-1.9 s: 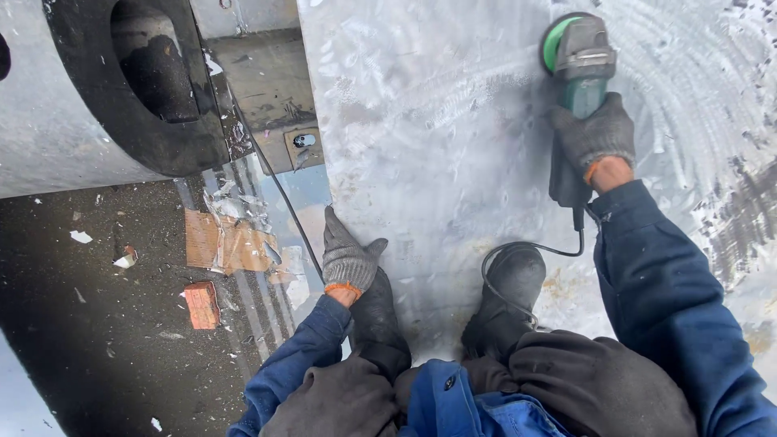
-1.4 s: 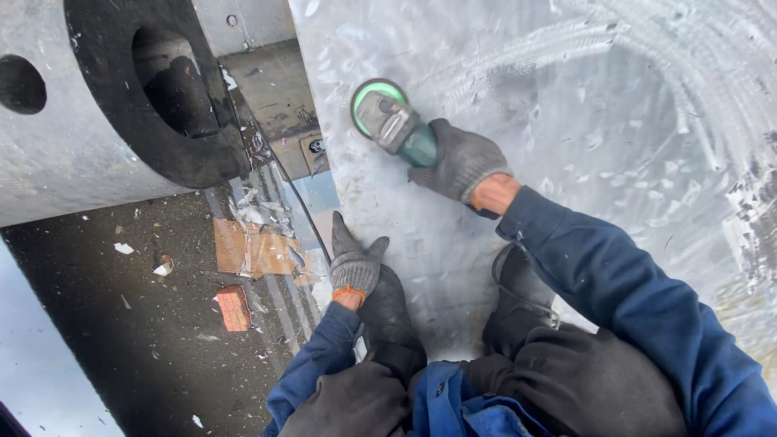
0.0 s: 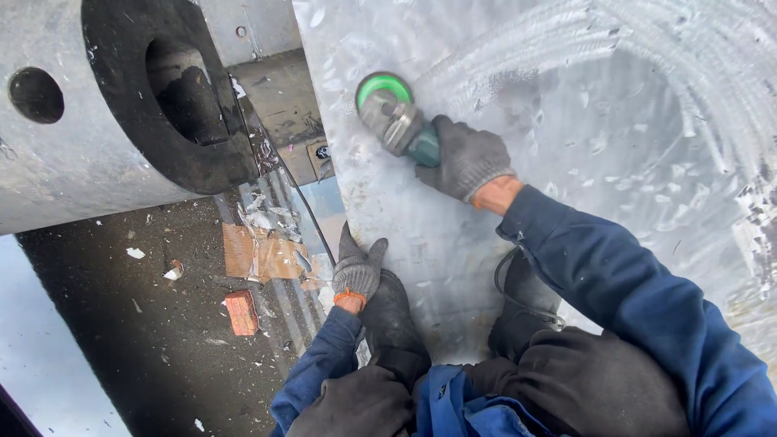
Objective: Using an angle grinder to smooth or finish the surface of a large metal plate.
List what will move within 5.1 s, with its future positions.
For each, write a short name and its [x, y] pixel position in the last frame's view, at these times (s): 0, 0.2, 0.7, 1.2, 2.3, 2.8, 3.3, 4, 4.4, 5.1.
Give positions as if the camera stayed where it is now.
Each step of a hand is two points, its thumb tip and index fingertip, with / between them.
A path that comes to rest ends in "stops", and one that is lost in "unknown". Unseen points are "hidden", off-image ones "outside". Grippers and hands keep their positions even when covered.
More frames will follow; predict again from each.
green corded angle grinder: [419, 141] [595, 36] [441, 110] [405, 145] [528, 17] [503, 24] [410, 94] [441, 41] [366, 148] [375, 87]
right hand: [423, 170]/[444, 130] [550, 69]/[597, 50] [440, 140]/[468, 105] [416, 168]/[434, 124] [487, 56]/[536, 20] [471, 65]/[514, 36] [407, 127]/[437, 88] [429, 81]/[463, 39] [373, 165]/[391, 119] [380, 118]/[403, 73]

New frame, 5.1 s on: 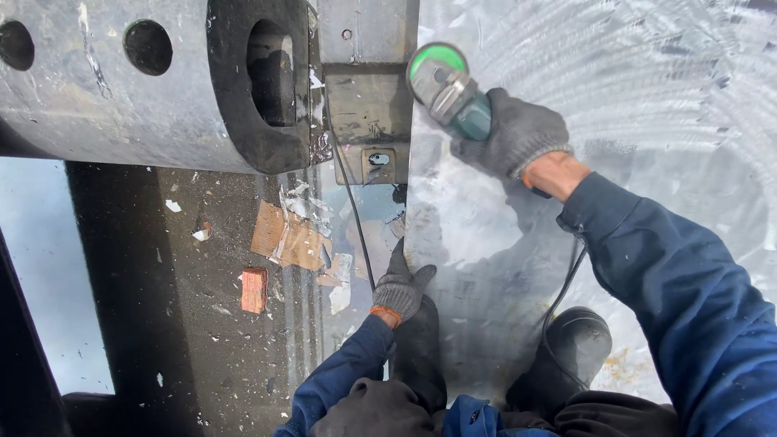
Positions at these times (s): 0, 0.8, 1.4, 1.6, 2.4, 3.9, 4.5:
green corded angle grinder: [470, 114] [493, 59] [463, 111] [532, 16] [481, 41] outside outside
left hand: [434, 272]/[402, 240] [433, 270]/[401, 238] [448, 163]/[395, 148] [452, 124]/[401, 121] [455, 122]/[408, 138] [431, 131]/[409, 140] [424, 166]/[404, 159]
right hand: [467, 144]/[500, 107] [471, 100]/[517, 64] [453, 133]/[489, 89] [497, 57]/[541, 14] [480, 69]/[500, 24] [540, 30]/outside outside

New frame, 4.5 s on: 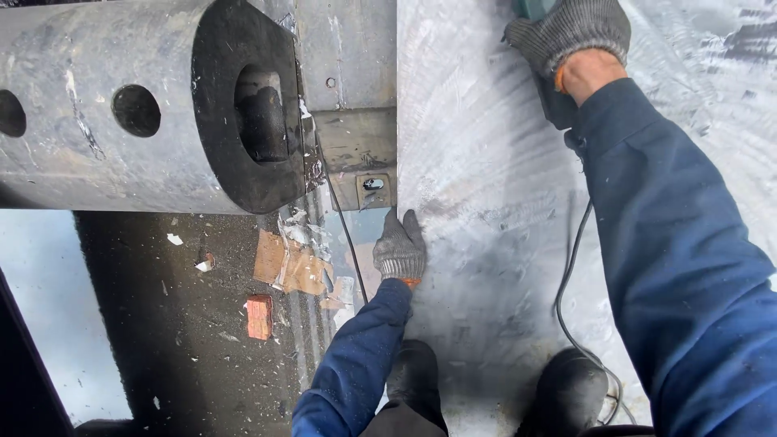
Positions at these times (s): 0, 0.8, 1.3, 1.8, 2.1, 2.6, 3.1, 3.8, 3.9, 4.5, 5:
green corded angle grinder: [534, 10] [454, 188] [468, 172] [472, 173] [586, 89] [617, 123] [569, 157] [492, 166] [486, 174] [464, 239] [469, 217]
left hand: [412, 218]/[393, 209] [449, 258]/[434, 222] [460, 317]/[433, 261] [459, 320]/[439, 265] [459, 322]/[440, 266] [458, 321]/[440, 266] [448, 329]/[436, 282] [458, 356]/[454, 303] [457, 352]/[454, 302] [467, 362]/[477, 327] [469, 367]/[481, 341]
right hand: [499, 57]/[543, 16] [458, 213]/[483, 167] [467, 195]/[502, 153] [471, 195]/[502, 157] [539, 134]/[595, 102] [569, 161]/[623, 136] [542, 192]/[588, 161] [479, 196]/[517, 157] [473, 212]/[508, 175] [462, 267]/[485, 229] [457, 248]/[487, 209]

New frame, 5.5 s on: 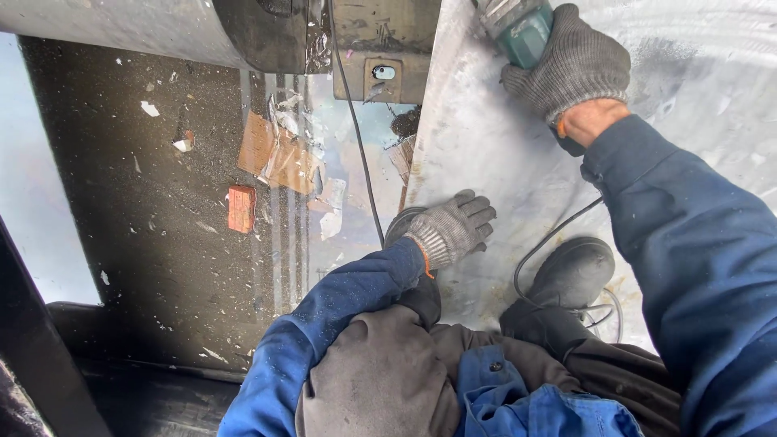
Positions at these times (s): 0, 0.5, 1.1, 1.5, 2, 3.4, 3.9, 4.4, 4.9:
green corded angle grinder: [526, 38] [556, 15] [563, 16] [508, 97] [507, 142] [613, 29] [715, 17] [598, 40] [618, 144]
left hand: [480, 249]/[486, 227] [484, 249]/[484, 226] [486, 252]/[479, 229] [488, 251]/[483, 226] [488, 249]/[480, 224] [487, 250]/[478, 229] [485, 250]/[474, 228] [481, 247]/[470, 223] [451, 228]/[447, 213]
right hand: [497, 89]/[543, 46] [524, 62]/[564, 20] [532, 60]/[581, 19] [499, 130]/[533, 90] [506, 169]/[535, 129] [561, 80]/[620, 46] [645, 65]/[714, 41] [565, 87]/[616, 53] [596, 180]/[631, 144]

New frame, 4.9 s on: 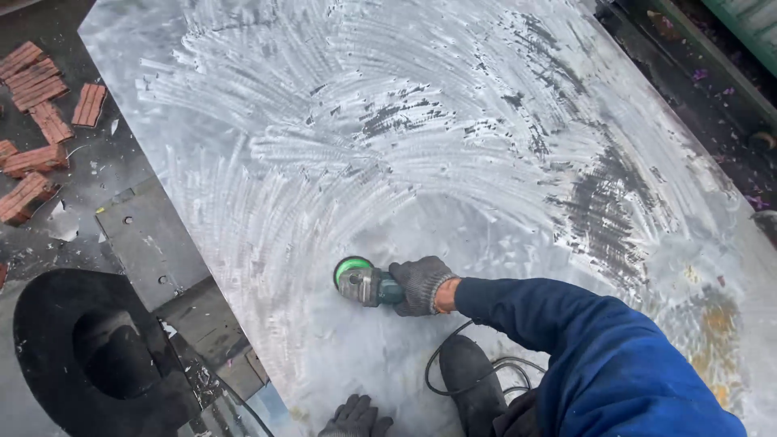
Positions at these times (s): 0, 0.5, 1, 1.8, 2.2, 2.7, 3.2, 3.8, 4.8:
green corded angle grinder: [388, 288] [370, 349] [400, 278] [413, 273] [456, 246] [491, 209] [440, 236] [412, 246] [408, 257]
left hand: [385, 423]/[375, 413] [384, 406]/[380, 396] [383, 427]/[368, 420] [379, 432]/[364, 423] stops
right hand: [398, 314]/[396, 281] [392, 363]/[386, 326] [402, 301]/[417, 274] [418, 296]/[430, 270] [448, 269]/[471, 248] [468, 231]/[497, 222] [431, 260]/[452, 239] [409, 265]/[427, 243] [412, 278]/[428, 251]

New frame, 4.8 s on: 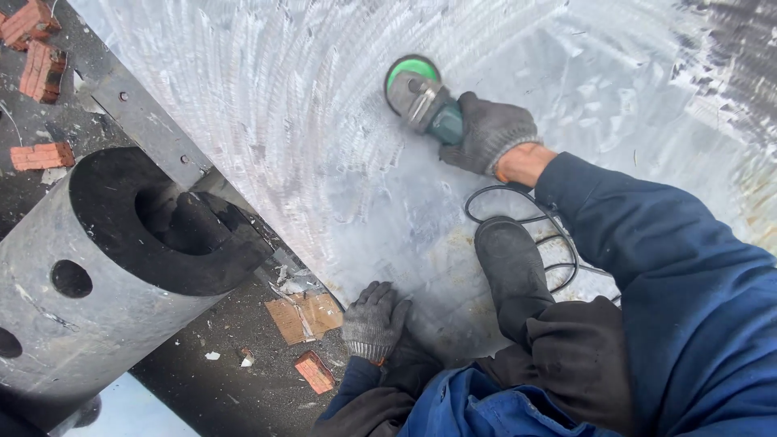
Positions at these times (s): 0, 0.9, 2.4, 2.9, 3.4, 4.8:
green corded angle grinder: [446, 121] [522, 111] [599, 94] [636, 57] [518, 100] [675, 84]
right hand: [448, 150]/[474, 109] [504, 144]/[543, 115] [565, 121]/[619, 97] [580, 96]/[631, 78] [502, 133]/[536, 96] [622, 108]/[674, 99]

